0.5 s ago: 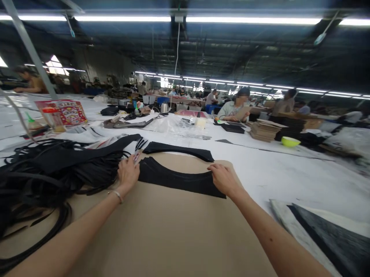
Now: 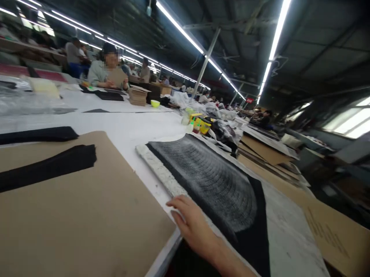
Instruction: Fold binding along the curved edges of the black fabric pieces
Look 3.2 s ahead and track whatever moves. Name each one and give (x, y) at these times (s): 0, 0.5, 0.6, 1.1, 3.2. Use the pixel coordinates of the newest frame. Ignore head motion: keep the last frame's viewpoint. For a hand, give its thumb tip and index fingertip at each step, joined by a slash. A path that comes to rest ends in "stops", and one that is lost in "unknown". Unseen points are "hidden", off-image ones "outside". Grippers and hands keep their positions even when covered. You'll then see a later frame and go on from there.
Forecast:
curved black fabric piece: (258, 227) (271, 228) (273, 227) (269, 241) (213, 209)
right hand: (175, 211)/(165, 207) (254, 244)/(243, 229) (253, 239)/(243, 231) (269, 227)/(264, 225) (172, 187)/(166, 183)

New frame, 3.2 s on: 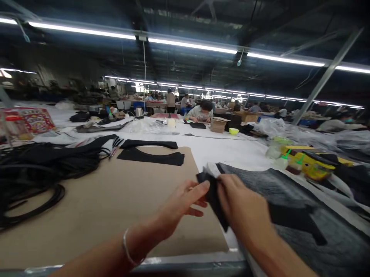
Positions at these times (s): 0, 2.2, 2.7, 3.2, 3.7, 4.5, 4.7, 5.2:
curved black fabric piece: (254, 212) (132, 212) stops
narrow black binding strip: hidden (94, 216) (102, 246) (122, 227) (137, 214) stops
left hand: (205, 182)/(208, 190) (76, 215)/(84, 229) (87, 234)/(87, 241) (112, 224)/(111, 230) (125, 211)/(127, 214) (127, 212)/(130, 215) stops
right hand: (226, 187)/(222, 183) (99, 210)/(95, 230) unknown

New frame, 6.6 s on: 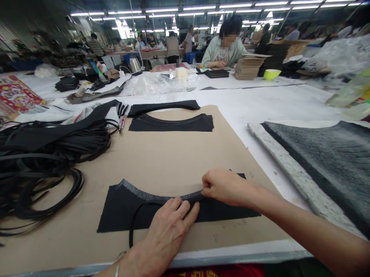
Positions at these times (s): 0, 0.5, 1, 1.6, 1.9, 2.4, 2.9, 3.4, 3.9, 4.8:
narrow black binding strip: (173, 202) (173, 202) (175, 202) (174, 202) (173, 201) (173, 201) (172, 201) (191, 201) (169, 206) (170, 205)
left hand: (185, 217)/(198, 203) (181, 215)/(196, 201) (181, 217)/(198, 201) (186, 215)/(204, 197) (190, 215)/(206, 197) (192, 215)/(207, 196) (192, 211)/(207, 196) (202, 219)/(206, 198) (140, 210)/(144, 203) (128, 198)/(133, 195)
right hand: (207, 191)/(208, 195) (207, 192)/(211, 192) (231, 181)/(232, 182) (231, 181)/(230, 183) (229, 180)/(231, 184) (230, 179)/(232, 184) (229, 180)/(234, 177) unknown

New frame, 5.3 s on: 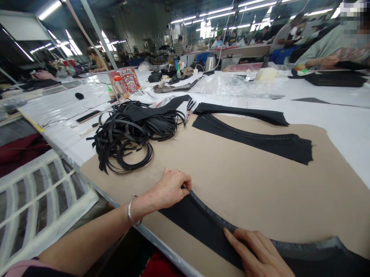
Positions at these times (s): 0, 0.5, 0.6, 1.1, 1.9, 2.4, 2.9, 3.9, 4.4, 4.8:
curved black fabric piece: (236, 245) (236, 245) (236, 245) (236, 245) (236, 245) (236, 245) (203, 228) (195, 223) (188, 219) (185, 218)
narrow black binding strip: (232, 233) (232, 233) (231, 231) (221, 223) (219, 221) (219, 221) (217, 222) hidden hidden hidden
left hand: (186, 191)/(189, 194) (186, 192)/(188, 192) (186, 191)/(188, 188) (178, 179)/(181, 177) (177, 178)/(180, 175) (176, 179)/(181, 182) (175, 177)/(184, 170) (174, 177)/(178, 177) (162, 182)/(173, 184) (161, 184)/(172, 183)

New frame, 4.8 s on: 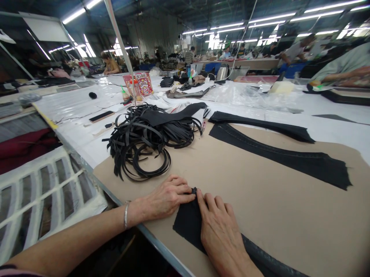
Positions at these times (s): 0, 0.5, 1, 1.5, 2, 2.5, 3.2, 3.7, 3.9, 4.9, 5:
curved black fabric piece: (244, 257) (252, 268) outside outside outside outside outside outside outside outside outside
left hand: (185, 199)/(197, 199) (181, 201)/(195, 201) (206, 210)/(215, 212) (206, 209)/(219, 223) (211, 217)/(222, 226) (214, 221)/(226, 234) (218, 228)/(234, 239) (219, 241)/(238, 239) (223, 248)/(242, 242) (230, 243)/(245, 252) (230, 241)/(246, 254)
right hand: (209, 214)/(197, 191) (210, 211)/(197, 182) (224, 226)/(220, 219) (230, 232)/(222, 227) (234, 236)/(229, 234) (246, 251)/(241, 250) (254, 258)/(244, 262) (256, 260)/(245, 264) (257, 262)/(244, 262) (253, 263)/(252, 261) (263, 266)/(261, 268)

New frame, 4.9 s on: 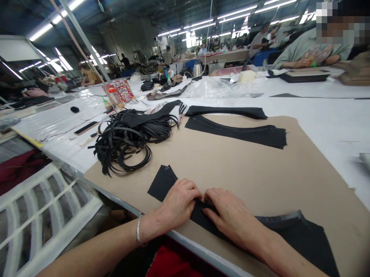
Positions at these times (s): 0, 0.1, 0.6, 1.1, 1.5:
left hand: (192, 199)/(202, 202) (192, 198)/(203, 204) (195, 202)/(210, 208) (198, 217)/(215, 210) (197, 215)/(208, 203)
right hand: (207, 208)/(206, 206) (213, 207)/(212, 209) (221, 214)/(216, 215) (225, 217)/(219, 222) (228, 219)/(223, 222)

